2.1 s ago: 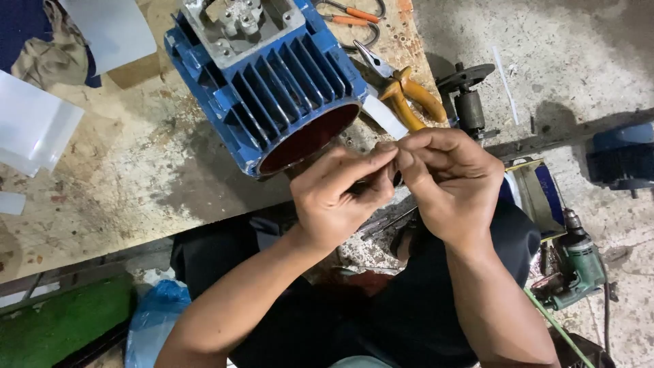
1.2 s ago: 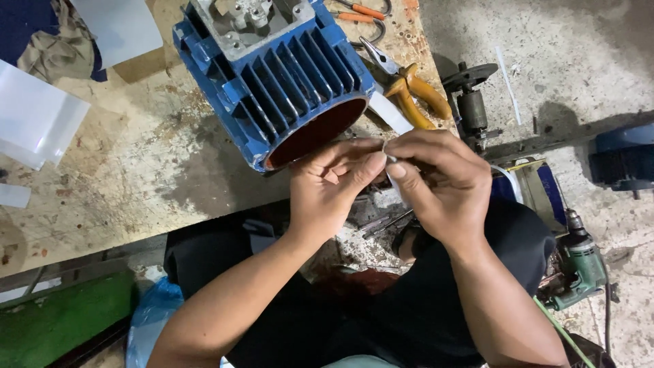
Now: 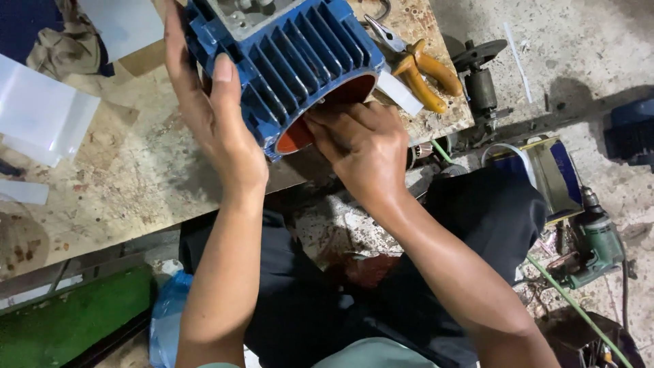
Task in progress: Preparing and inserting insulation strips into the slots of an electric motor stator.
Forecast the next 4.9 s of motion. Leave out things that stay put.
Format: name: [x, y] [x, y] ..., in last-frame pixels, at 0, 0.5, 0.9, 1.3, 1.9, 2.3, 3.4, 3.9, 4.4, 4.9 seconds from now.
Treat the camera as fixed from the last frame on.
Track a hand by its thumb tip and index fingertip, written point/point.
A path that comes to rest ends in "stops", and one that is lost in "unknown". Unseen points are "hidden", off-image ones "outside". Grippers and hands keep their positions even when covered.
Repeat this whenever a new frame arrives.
left hand: [221, 75]/[170, 19] [220, 76]/[168, 23] [220, 78]/[167, 23] [218, 84]/[166, 31] [221, 82]/[173, 30] [221, 82]/[176, 27] [226, 78]/[193, 15] [222, 78]/[191, 13] [392, 211]/[406, 193] [399, 138]/[409, 103]
right hand: [312, 123]/[317, 119] [315, 120]/[317, 107] [314, 117]/[320, 100] [314, 118]/[313, 101] [305, 136]/[304, 118] [310, 129]/[302, 107] [314, 110]/[326, 111] [323, 103]/[334, 103] [391, 107]/[403, 80] [411, 94]/[411, 91]

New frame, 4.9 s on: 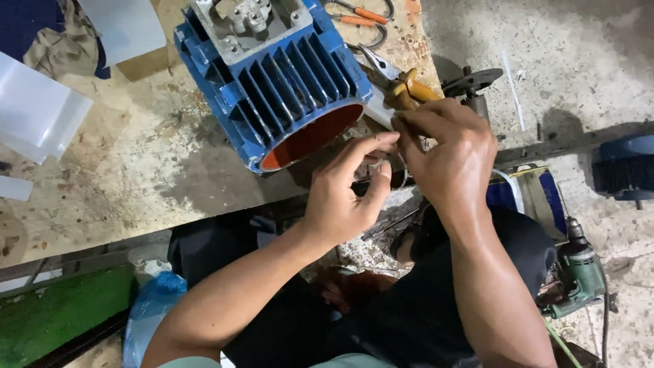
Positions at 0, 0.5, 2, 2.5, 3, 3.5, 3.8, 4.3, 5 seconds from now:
yellow-handled long-nose pliers: [404, 86] [404, 86] [404, 86] [404, 86] [404, 86] [404, 86] [416, 87] [411, 186] [413, 185]
white insulation strip: [382, 112] [378, 140] [380, 162] [365, 164] [351, 172] [370, 171] [367, 172] [344, 163] [356, 157]
left hand: [382, 166]/[394, 134] [380, 167]/[387, 142] [386, 167]/[388, 147] [378, 158]/[383, 145] [381, 165]/[389, 159] [389, 169]/[395, 156] [385, 172]/[394, 155] [366, 167]/[370, 146] [372, 161]/[375, 141]
right hand: [400, 123]/[399, 120] [407, 175]/[406, 186] [405, 164]/[405, 150] [392, 171]/[400, 152] [387, 166]/[391, 164] [411, 106]/[429, 72] [416, 103]/[427, 64] [395, 205]/[386, 164] [386, 195]/[404, 162]

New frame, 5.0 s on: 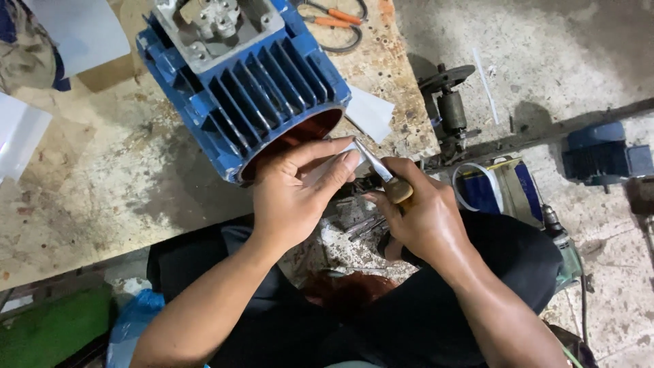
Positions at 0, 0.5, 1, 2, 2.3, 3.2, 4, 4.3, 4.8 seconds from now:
yellow-handled long-nose pliers: [394, 187] [403, 170] [434, 147] [428, 167] [424, 177] [391, 181] [399, 181] [396, 179] [394, 192]
white insulation strip: [335, 164] [362, 163] [366, 180] [362, 187] [347, 183] [323, 186] [317, 182] [323, 171] [327, 173]
left hand: [352, 167]/[354, 145] [366, 176]/[355, 160] [371, 189]/[377, 158] [369, 194]/[373, 172] [365, 185]/[367, 166] [347, 162]/[350, 157] [344, 165]/[349, 161] [344, 165]/[346, 152] [351, 163]/[351, 152]
right hand: [368, 198]/[384, 164] [359, 200]/[370, 165] [396, 166]/[401, 133] [396, 183]/[382, 175] [380, 179]/[380, 174] [358, 157]/[369, 179] [344, 175]/[362, 186] [366, 182]/[360, 177] [367, 206]/[366, 175]

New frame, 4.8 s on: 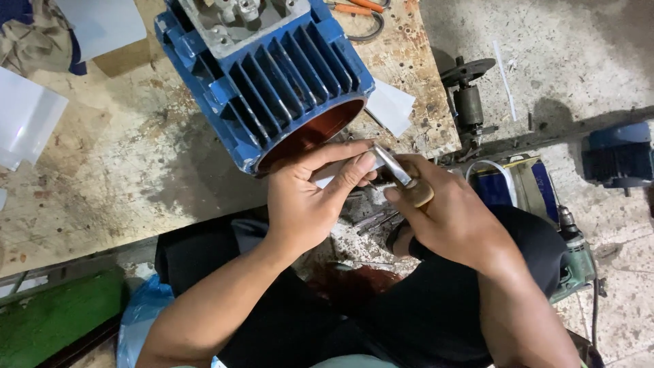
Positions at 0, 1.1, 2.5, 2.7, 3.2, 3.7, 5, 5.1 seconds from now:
yellow-handled long-nose pliers: [414, 190] [399, 88] stops
white insulation strip: [347, 169] [362, 155] [382, 188] [388, 179] [369, 138] [381, 153] [369, 163] [375, 161]
left hand: [373, 160]/[373, 148] [348, 149]/[361, 125] [379, 165]/[382, 155] [378, 164]/[391, 159] [363, 143]/[362, 120] [390, 156]/[381, 139] [364, 147]/[362, 130] [368, 149]/[366, 132]
right hand: [385, 203]/[384, 172] [385, 152]/[385, 136] [398, 152]/[383, 138] [402, 155]/[379, 140] [376, 158]/[380, 130] [390, 142]/[390, 140] [382, 138]/[389, 108] [388, 134]/[396, 116]

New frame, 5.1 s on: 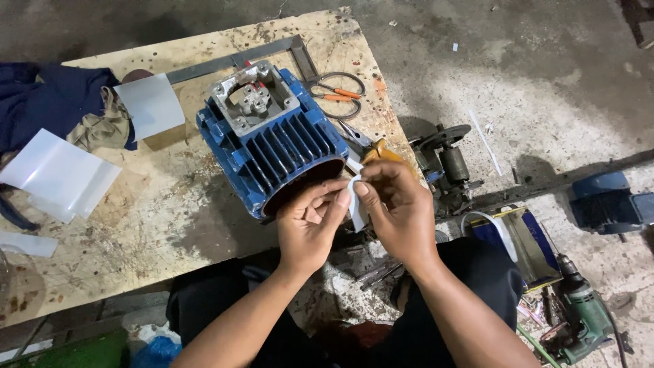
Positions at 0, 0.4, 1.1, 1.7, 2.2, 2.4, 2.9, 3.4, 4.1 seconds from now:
white insulation strip: [356, 203] [344, 191] [300, 204] hidden hidden hidden hidden hidden hidden
left hand: [350, 195]/[348, 182] [342, 198]/[340, 174] [279, 104]/[258, 61] [296, 108]/[268, 63] [292, 107]/[267, 67] [293, 107]/[267, 66] [289, 106]/[270, 72] [297, 150]/[293, 103] [306, 168]/[291, 111]
right hand: [362, 182]/[368, 169] [342, 210]/[336, 196] [307, 211]/[308, 205] [296, 196]/[298, 210] [290, 198]/[290, 185] [287, 195]/[285, 188] [288, 209]/[287, 197] [292, 206]/[291, 197] [289, 205]/[308, 196]

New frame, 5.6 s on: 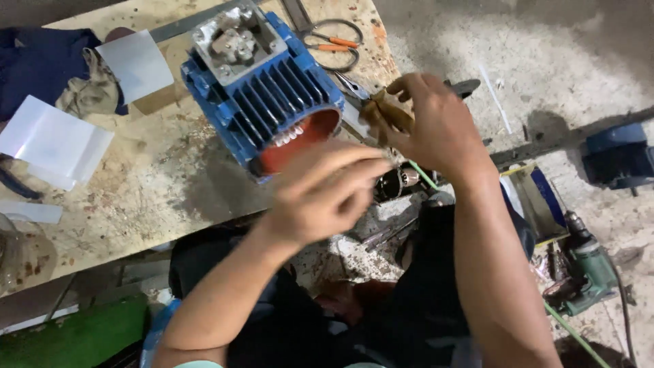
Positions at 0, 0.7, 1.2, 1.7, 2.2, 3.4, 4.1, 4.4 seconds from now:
yellow-handled long-nose pliers: [374, 103] [393, 95] [419, 66] [438, 96] [390, 142] [431, 138] [423, 155] [421, 155]
white insulation strip: [353, 116] [364, 117] [370, 120] [378, 151] [372, 169] [366, 153] [357, 161] [356, 161]
left hand: [363, 165]/[386, 167] [367, 149]/[377, 131] [360, 134]/[376, 106] [360, 143]/[373, 128] [375, 152]/[383, 143] [375, 149]/[380, 136] [372, 151]/[380, 144] [383, 147]/[381, 135]
right hand: [376, 126]/[396, 92] [402, 106]/[408, 90] [478, 78]/[428, 53] [411, 142]/[425, 73] [378, 173]/[376, 125] [395, 145]/[392, 150] [391, 139]/[411, 165] [392, 141]/[403, 162]

